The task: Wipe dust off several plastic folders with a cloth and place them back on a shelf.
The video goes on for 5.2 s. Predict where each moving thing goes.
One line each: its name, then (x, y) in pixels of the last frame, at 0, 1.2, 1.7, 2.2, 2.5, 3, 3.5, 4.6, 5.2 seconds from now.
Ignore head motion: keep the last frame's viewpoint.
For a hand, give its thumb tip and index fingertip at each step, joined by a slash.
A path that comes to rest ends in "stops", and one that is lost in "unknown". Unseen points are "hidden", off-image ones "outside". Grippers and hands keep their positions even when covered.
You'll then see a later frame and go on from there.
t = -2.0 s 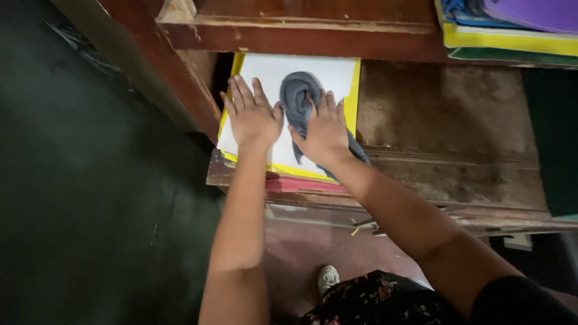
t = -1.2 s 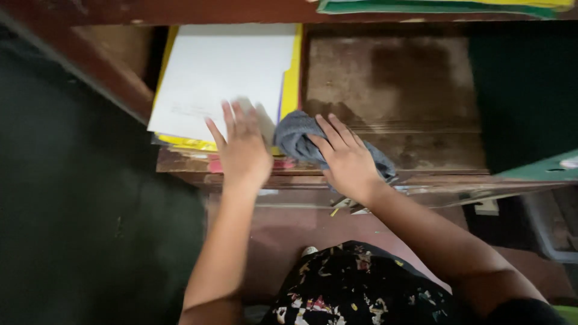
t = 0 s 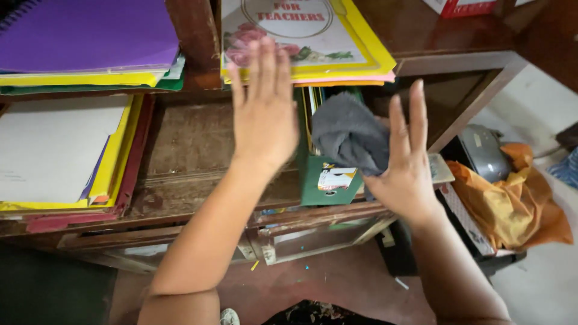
gray cloth: (350, 135) (358, 180) (380, 172) (291, 142) (385, 81) (356, 75) (389, 132) (339, 162) (253, 141)
yellow folder with rose-decorated CB-PAST FOR TEACHERS cover: (298, 23) (286, 72) (289, 80) (290, 86) (291, 95) (289, 101) (288, 99) (376, 65) (310, 93)
left hand: (277, 107)/(286, 51) (257, 195)/(267, 180) (236, 149)/(219, 120) (235, 160)/(212, 129) (237, 168)/(215, 138) (238, 171)/(211, 137) (235, 166)/(207, 132) (323, 167)/(336, 135) (250, 142)/(256, 128)
right hand: (368, 161)/(396, 101) (348, 180)/(366, 158) (375, 173)/(397, 159) (284, 137)/(293, 123) (361, 107)/(389, 80) (332, 84)/(374, 45) (365, 144)/(397, 131) (365, 196)/(362, 159) (247, 160)/(233, 134)

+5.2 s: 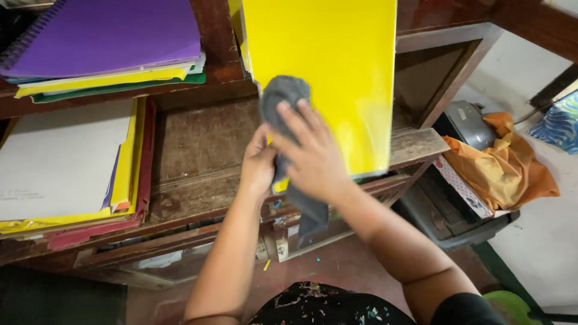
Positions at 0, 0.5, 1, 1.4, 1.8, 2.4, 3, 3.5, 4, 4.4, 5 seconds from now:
gray cloth: (289, 126) (291, 117) (268, 60) (355, 68) (358, 125) (355, 133) (358, 168) (366, 195) (430, 205) (377, 187) (480, 190)
yellow folder with rose-decorated CB-PAST FOR TEACHERS cover: (325, 81) (316, 81) (315, 89) (308, 91) (313, 89) (345, 83) (339, 92) (357, 93) (352, 100) (405, 63) (506, 83)
left hand: (277, 133)/(280, 119) (283, 145)/(277, 130) (284, 156)/(280, 142) (284, 158)/(282, 144) (291, 154)/(285, 139) (351, 173)/(337, 99) (352, 165)/(326, 101) (340, 160)/(321, 110) (262, 126)/(263, 118) (356, 167)/(363, 145) (449, 176)/(478, 132)
right hand: (283, 145)/(270, 122) (304, 143)/(275, 116) (268, 106)/(247, 54) (331, 64)/(357, 23) (342, 142)/(354, 111) (328, 120)/(377, 56) (340, 134)/(353, 80) (373, 106)/(361, 93) (458, 121)/(461, 101) (379, 157)/(412, 115) (466, 168)/(517, 131)

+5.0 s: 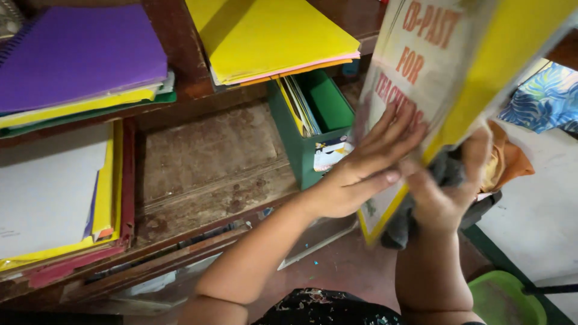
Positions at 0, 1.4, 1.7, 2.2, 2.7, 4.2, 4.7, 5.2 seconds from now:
gray cloth: (429, 185) (333, 164) (281, 192) (257, 219) (208, 219) (64, 210) (50, 232) (48, 231)
yellow folder with rose-decorated CB-PAST FOR TEACHERS cover: (438, 81) (262, 111) (211, 163) (202, 184) (146, 189) (38, 184) (15, 196) (14, 199)
left hand: (399, 174)/(420, 130) (232, 184)/(218, 176) (214, 219)/(201, 218) (182, 235)/(164, 227) (102, 237)/(101, 226) outside outside (3, 238)/outside
right hand: (414, 165)/(456, 125) (328, 168)/(337, 144) (291, 203)/(288, 176) (245, 210)/(247, 187) (192, 207)/(201, 185) (37, 217)/(45, 179) (49, 249)/(47, 206) (58, 247)/(53, 202)

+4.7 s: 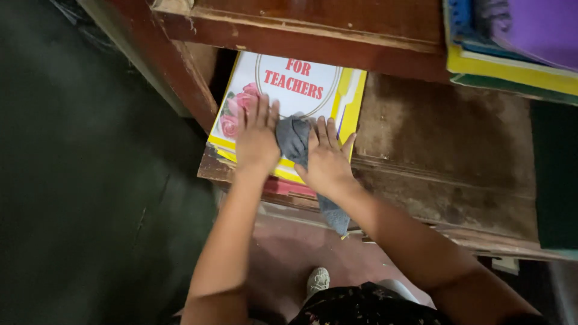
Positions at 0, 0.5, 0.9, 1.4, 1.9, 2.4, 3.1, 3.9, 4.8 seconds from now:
gray cloth: (303, 153) (298, 149) (301, 145) (358, 194) outside outside outside outside outside
left hand: (278, 126)/(275, 102) (276, 139)/(276, 119) (275, 135)/(277, 131) (306, 173)/(308, 160) outside outside outside outside outside
right hand: (295, 168)/(312, 128) (297, 168)/(315, 125) (298, 164)/(315, 127) (365, 214)/(377, 174) outside outside outside outside outside

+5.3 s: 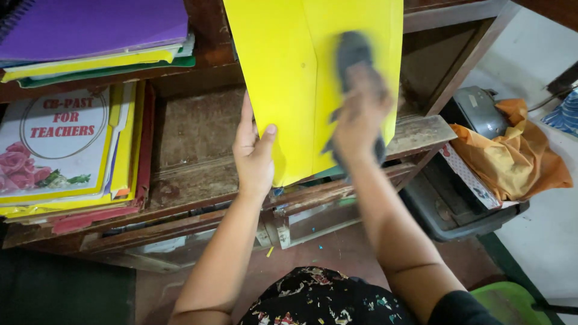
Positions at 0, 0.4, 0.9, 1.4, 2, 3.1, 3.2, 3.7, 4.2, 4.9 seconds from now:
gray cloth: (355, 86) (351, 65) outside (444, 135) (345, 75) (351, 103) (396, 92) (384, 84) (337, 137) (457, 58)
plain yellow envelope folder: (312, 72) (352, 46) (518, 111) (346, 87) (316, 86) (304, 77) (301, 76) (292, 67) (300, 60) (386, 28)
left hand: (273, 123)/(250, 94) (311, 110)/(311, 71) (375, 88)/(377, 51) (291, 122)/(284, 99) (278, 140)/(277, 125) (278, 134)/(271, 118) (281, 131)/(272, 115) (279, 118)/(269, 103) (268, 106)/(263, 92) (363, 101)/(369, 37)
right hand: (355, 98)/(351, 74) (312, 115)/(367, 51) outside (426, 130)/(467, 104) (341, 83)/(326, 53) (335, 117)/(340, 96) (367, 105)/(383, 79) (360, 110)/(367, 86) (344, 156)/(333, 151) (416, 108)/(477, 48)

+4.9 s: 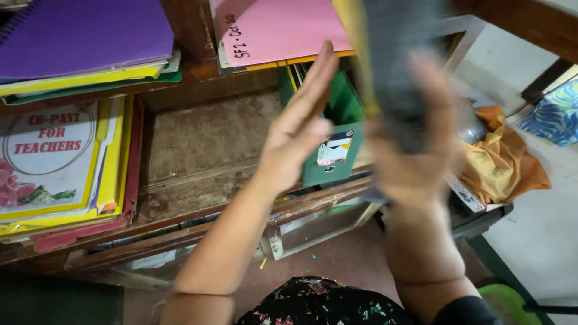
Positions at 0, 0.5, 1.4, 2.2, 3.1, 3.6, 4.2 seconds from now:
gray cloth: (406, 77) (496, 108) (294, 142) (356, 108) (239, 190) (205, 194) (103, 188)
plain yellow envelope folder: (357, 45) (393, 80) (307, 74) (309, 91) (203, 165) (170, 175) (61, 184)
left hand: (320, 119)/(325, 58) (275, 95)/(281, 65) (275, 135)/(242, 106) (266, 151)/(237, 130) (197, 204)/(157, 195) (157, 209)/(127, 194) (30, 199)/(12, 191)
right hand: (374, 123)/(423, 68) (467, 136)/(474, 133) (301, 160)/(288, 136) (346, 131)/(379, 103) (255, 206)/(246, 166) (216, 207)/(207, 175) (111, 198)/(113, 167)

